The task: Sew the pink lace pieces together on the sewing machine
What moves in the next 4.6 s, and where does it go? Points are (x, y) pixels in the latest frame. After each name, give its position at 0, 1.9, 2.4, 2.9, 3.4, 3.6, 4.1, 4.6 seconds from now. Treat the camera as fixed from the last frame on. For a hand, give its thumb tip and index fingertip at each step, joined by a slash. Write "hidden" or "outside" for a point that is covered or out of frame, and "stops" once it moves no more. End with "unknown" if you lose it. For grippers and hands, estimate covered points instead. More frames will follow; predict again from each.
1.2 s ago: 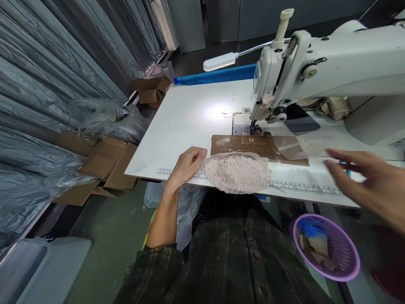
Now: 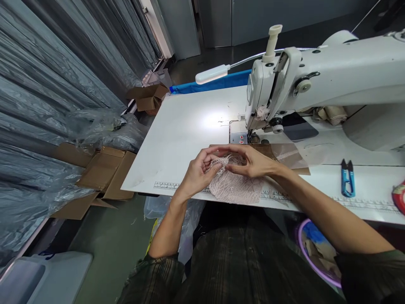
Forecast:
pink lace piece: (234, 183) (212, 172) (206, 163) (209, 165) (219, 167) (216, 166) (218, 167) (227, 171)
left hand: (222, 166)/(218, 149) (185, 152)/(190, 148) (177, 148)/(183, 144) (175, 148)/(180, 142) (184, 164)/(174, 148) (181, 162)/(172, 151) (185, 170)/(175, 156) (203, 165)/(195, 146)
right hand: (228, 169)/(216, 153) (231, 167)/(228, 169) (238, 164)/(239, 154) (244, 162)/(244, 150) (257, 154)/(255, 144) (256, 153)/(256, 139) (253, 151)/(251, 146) (249, 153)/(246, 151)

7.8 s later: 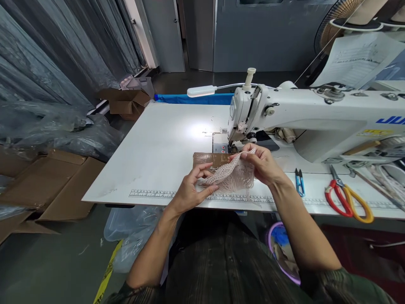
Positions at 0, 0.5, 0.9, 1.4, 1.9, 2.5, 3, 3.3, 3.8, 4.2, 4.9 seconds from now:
pink lace piece: (233, 174) (231, 180) (230, 180) (231, 181) (233, 183) (220, 198) (216, 196) (215, 198) (204, 203) (190, 202) (194, 201)
left hand: (217, 187)/(212, 166) (211, 182)/(198, 162) (212, 179)/(198, 156) (201, 169)/(211, 167) (217, 181)/(209, 162) (216, 184)/(213, 160) (210, 189)/(198, 166) (207, 188)/(196, 167) (197, 191)/(189, 171) (183, 186)/(175, 169) (187, 189)/(181, 168)
right hand: (240, 154)/(244, 157) (253, 160)/(248, 159) (250, 161)/(244, 158) (250, 161)/(247, 161) (252, 163)/(245, 161) (230, 196)/(220, 181) (221, 194)/(222, 188) (219, 195)/(220, 194) (211, 202)/(210, 201) (202, 207)/(205, 194) (209, 204)/(212, 201)

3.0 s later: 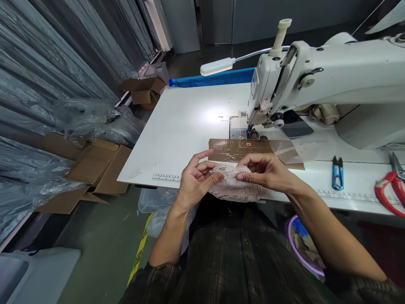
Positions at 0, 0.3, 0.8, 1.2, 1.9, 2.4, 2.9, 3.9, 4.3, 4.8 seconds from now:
pink lace piece: (232, 183) (231, 186) (219, 189) (205, 188) (209, 186) (205, 184) (208, 184) (222, 183) (219, 176) (221, 175)
left hand: (226, 176)/(213, 152) (223, 175)/(211, 153) (211, 177)/(203, 157) (198, 172)/(190, 155) (202, 175)/(196, 154) (191, 170)/(192, 156) (185, 172)/(187, 156) (219, 170)/(221, 166) (212, 158)/(209, 162) (211, 158)/(206, 162)
right hand: (237, 181)/(238, 175) (235, 183)/(236, 181) (226, 189)/(225, 188) (217, 192)/(220, 181) (224, 191)/(227, 188) (223, 187)/(225, 188) (225, 182)/(227, 174) (224, 172)/(229, 154) (232, 166)/(237, 150) (231, 160)/(237, 147)

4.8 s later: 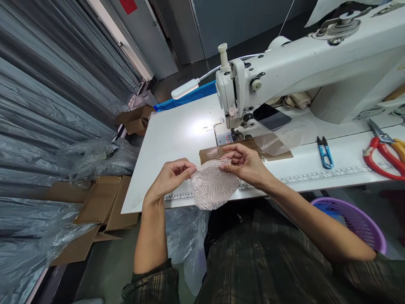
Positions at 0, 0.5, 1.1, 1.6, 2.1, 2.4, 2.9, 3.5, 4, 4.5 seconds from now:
pink lace piece: (213, 184) (212, 184) (203, 184) (207, 182) stops
left hand: (199, 170)/(197, 175) (195, 169)/(194, 175) (196, 167)/(194, 173) (195, 167)/(195, 172) (194, 166)/(194, 171) (193, 168)/(192, 172) (192, 168)/(193, 173) (192, 166)/(192, 169) (193, 167)/(193, 172) (207, 161)/(206, 153)
right hand: (218, 168)/(223, 154) (217, 160)/(220, 152) (217, 160)/(219, 148) (216, 159)/(222, 147) (216, 157)/(220, 147) (216, 158)/(218, 148) (214, 156)/(218, 151) stops

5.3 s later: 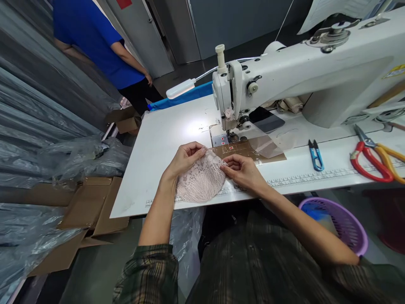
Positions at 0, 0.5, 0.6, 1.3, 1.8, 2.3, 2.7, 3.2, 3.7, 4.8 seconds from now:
pink lace piece: (202, 177) (205, 176) (204, 176) (212, 174) (212, 172) (210, 173) (211, 173) (211, 170) (211, 170) (205, 170)
left hand: (208, 152)/(206, 154) (209, 152)/(208, 153) (210, 152)/(208, 153) (213, 159)/(214, 155) (209, 192)/(211, 193) (211, 198)/(213, 196) (210, 199)/(213, 197) (208, 197)/(214, 197) (212, 200)/(214, 196) (231, 174)/(229, 177)
right hand: (219, 167)/(221, 166) (223, 165)/(223, 164) (222, 166)/(224, 165) (230, 165)/(229, 163) (235, 163)/(235, 163) (237, 173)/(228, 173) (240, 173)/(229, 172) (233, 197)/(219, 191) (235, 189)/(223, 183) (366, 158)/(375, 160)

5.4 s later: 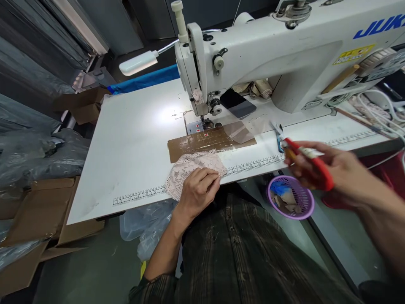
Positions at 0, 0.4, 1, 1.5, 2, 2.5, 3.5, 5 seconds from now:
red and yellow scissors: (299, 157) (256, 209) (249, 202) (249, 202) (245, 201) (242, 197) (238, 199) (242, 195)
left hand: (218, 180)/(219, 181) (221, 185)/(224, 184) (222, 188)/(225, 184) (222, 189)/(226, 187) (223, 191)/(227, 189) (222, 193)/(226, 191) (221, 196)/(226, 193) (221, 195)/(226, 195)
right hand: (290, 157)/(286, 154) (244, 203)/(250, 216) (235, 200)/(250, 208) (235, 196)/(245, 210) (232, 195)/(242, 209) (227, 190)/(232, 201) (227, 186)/(227, 203) (240, 178)/(238, 208)

